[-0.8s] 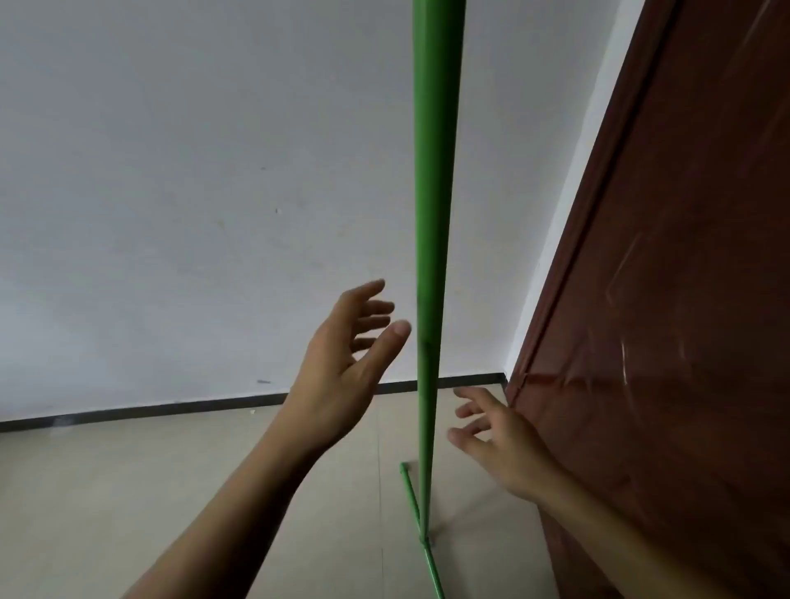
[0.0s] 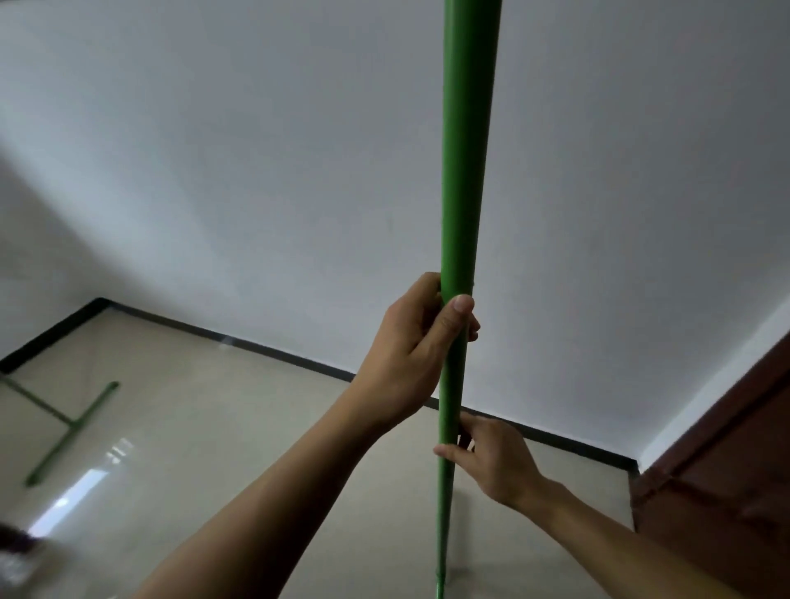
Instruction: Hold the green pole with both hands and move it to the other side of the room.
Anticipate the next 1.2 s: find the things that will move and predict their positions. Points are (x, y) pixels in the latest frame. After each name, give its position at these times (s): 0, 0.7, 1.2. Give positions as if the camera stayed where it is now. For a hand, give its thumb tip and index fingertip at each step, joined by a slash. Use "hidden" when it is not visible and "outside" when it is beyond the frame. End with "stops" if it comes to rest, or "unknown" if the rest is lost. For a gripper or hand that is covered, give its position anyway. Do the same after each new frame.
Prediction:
green pole clothes rack: (458, 272) (120, 227) outside
left hand: (466, 295)/(468, 298) (148, 252)/(172, 245) outside
right hand: (432, 446)/(442, 439) (239, 421)/(236, 404) (123, 427)/(125, 415)

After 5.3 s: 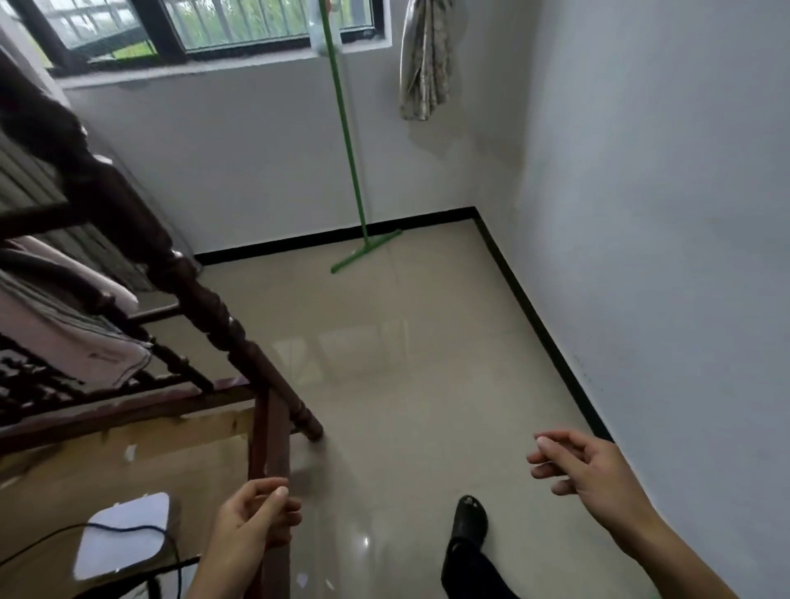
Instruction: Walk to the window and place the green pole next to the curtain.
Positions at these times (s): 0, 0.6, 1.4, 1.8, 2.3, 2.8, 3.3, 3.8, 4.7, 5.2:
green pole clothes rack: (347, 136) (347, 136) (347, 136) (347, 136) (347, 136) outside outside outside outside outside
left hand: (285, 493)/(294, 490) (291, 274)/(295, 271) (273, 128)/(276, 128) (263, 90)/(266, 89) outside outside outside outside outside outside
right hand: (541, 440)/(533, 439) (424, 224)/(420, 225) (359, 112)/(357, 112) (334, 80)/(332, 79) (324, 54)/(333, 48) (337, 31)/(345, 42) (385, 34)/(389, 39) (431, 37)/(433, 34) (453, 19)/(456, 20) (444, 21)/(449, 26)

